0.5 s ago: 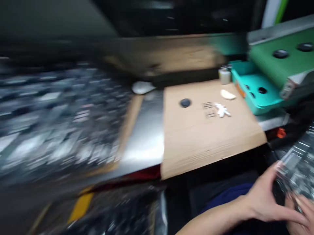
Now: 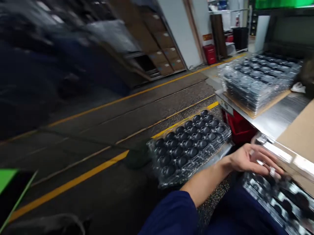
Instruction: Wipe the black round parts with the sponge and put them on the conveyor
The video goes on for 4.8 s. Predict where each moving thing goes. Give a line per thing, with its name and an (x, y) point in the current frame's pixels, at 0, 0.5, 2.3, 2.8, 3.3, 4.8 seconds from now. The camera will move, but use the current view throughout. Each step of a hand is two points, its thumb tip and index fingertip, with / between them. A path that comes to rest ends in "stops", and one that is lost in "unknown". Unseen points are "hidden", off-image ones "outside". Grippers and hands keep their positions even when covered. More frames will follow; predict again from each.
clear plastic tray: (280, 186) (128, 122) hidden hidden hidden hidden
left hand: (271, 180)/(281, 166) (95, 169)/(95, 161) unknown

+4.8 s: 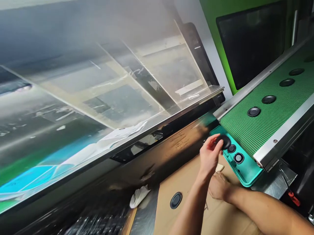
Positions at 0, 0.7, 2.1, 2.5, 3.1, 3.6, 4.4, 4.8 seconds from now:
black round part: (223, 142) (188, 184) (186, 189) (185, 190) (192, 184) (195, 184) (192, 183) (193, 186)
cream half-round sponge: (219, 168) (219, 168) (212, 164) (206, 176) (194, 176) (201, 168) (208, 166) (208, 166)
small white cloth: hidden (168, 195) (166, 213) (166, 213) (166, 213) (166, 213) (167, 197) (175, 192)
left hand: (223, 142)/(220, 137) (183, 185)/(187, 181) (178, 186)/(188, 177) (177, 188)/(187, 180) (187, 182)/(192, 177) (187, 181)/(195, 175) (186, 182)/(192, 174) (189, 180)/(194, 176)
right hand: (208, 188)/(204, 184) (190, 185)/(188, 184) (211, 168)/(216, 165) (206, 178)/(207, 172) (194, 187)/(192, 180) (201, 174)/(203, 168) (194, 189)/(194, 190) (193, 180)/(193, 182)

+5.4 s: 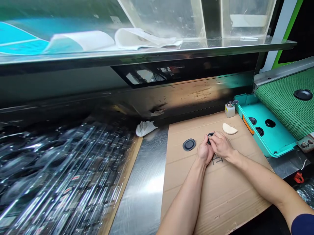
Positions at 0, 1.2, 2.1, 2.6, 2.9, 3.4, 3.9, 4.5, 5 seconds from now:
small white cloth: (210, 136) (232, 141) (233, 99) (221, 103) (206, 135) (209, 137) (205, 142) (208, 131) (214, 132)
left hand: (207, 134)/(213, 131) (201, 133)/(208, 129) (202, 130)/(210, 129) (201, 130)/(209, 129) (205, 131)/(211, 130) (207, 133)/(212, 131) (204, 132)/(212, 130) stops
right hand: (211, 139)/(209, 141) (228, 129)/(229, 127) (235, 101)/(233, 100) (222, 106)/(221, 103) (206, 139)/(203, 138) (210, 139)/(208, 139) (207, 143)/(205, 142) (210, 133)/(210, 135) (215, 134)/(215, 133)

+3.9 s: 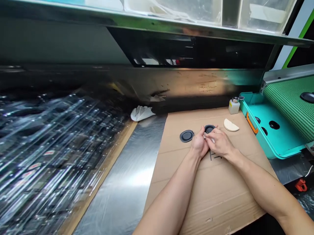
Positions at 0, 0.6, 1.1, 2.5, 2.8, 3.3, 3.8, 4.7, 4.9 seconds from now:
black round part: (210, 130) (209, 131) (210, 131) (208, 131) (216, 134) (212, 136) (212, 134) (208, 131) (207, 131)
small white cloth: (205, 136) (210, 125) (216, 128) (211, 133) (218, 124) (216, 125) (213, 127) (227, 153) (231, 149)
left hand: (206, 125)/(215, 124) (208, 127)/(213, 124) (206, 126)/(212, 123) (202, 127)/(210, 121) (212, 128)/(218, 126) (212, 128)/(216, 128) (209, 128)/(215, 126) (203, 126)/(208, 122) (201, 126)/(207, 122)
right hand: (208, 137)/(205, 136) (212, 127)/(211, 129) (217, 129)/(217, 129) (215, 133)/(213, 134) (220, 126)/(218, 126) (213, 130)/(211, 131) (216, 129)/(215, 130) (218, 147)/(219, 150) (229, 126)/(230, 123)

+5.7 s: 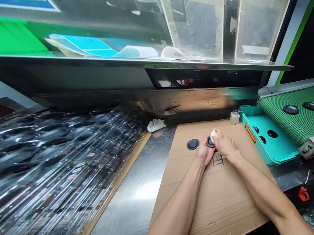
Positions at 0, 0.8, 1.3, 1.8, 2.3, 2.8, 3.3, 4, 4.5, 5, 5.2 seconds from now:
cream half-round sponge: (214, 134) (232, 133) (232, 134) (232, 135) (232, 136) (232, 136) (231, 133) (212, 137) (229, 134) stops
small white cloth: (232, 157) (232, 157) (232, 157) (225, 135) (213, 140) (218, 139) (235, 153) stops
left hand: (207, 137)/(214, 134) (206, 138)/(213, 134) (223, 144)/(207, 127) (220, 142)/(205, 127) (211, 137)/(217, 136) (210, 139)/(215, 138) (201, 138)/(212, 135) (204, 138)/(209, 136) (224, 144)/(208, 128) (225, 145)/(210, 128) (223, 142)/(219, 139)
right hand: (213, 140)/(215, 134) (230, 132)/(232, 130) (231, 137)/(237, 136) (225, 136)/(226, 137) (214, 141)/(211, 143) (218, 140)/(217, 142) (228, 135)/(231, 136) (212, 146)/(209, 142) (228, 138)/(228, 134) stops

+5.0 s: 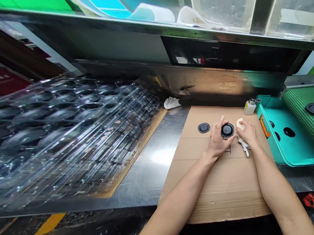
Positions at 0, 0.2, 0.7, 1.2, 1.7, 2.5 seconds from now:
black round part: (227, 130) (227, 132) (205, 118) stops
black round part: (204, 127) (204, 127) (204, 127) (207, 134) (212, 140) (214, 140)
left hand: (236, 135)/(224, 115) (234, 133)/(230, 128) (206, 112)/(204, 113) (214, 138)/(211, 133) (201, 124)/(220, 133) (209, 126)/(223, 133)

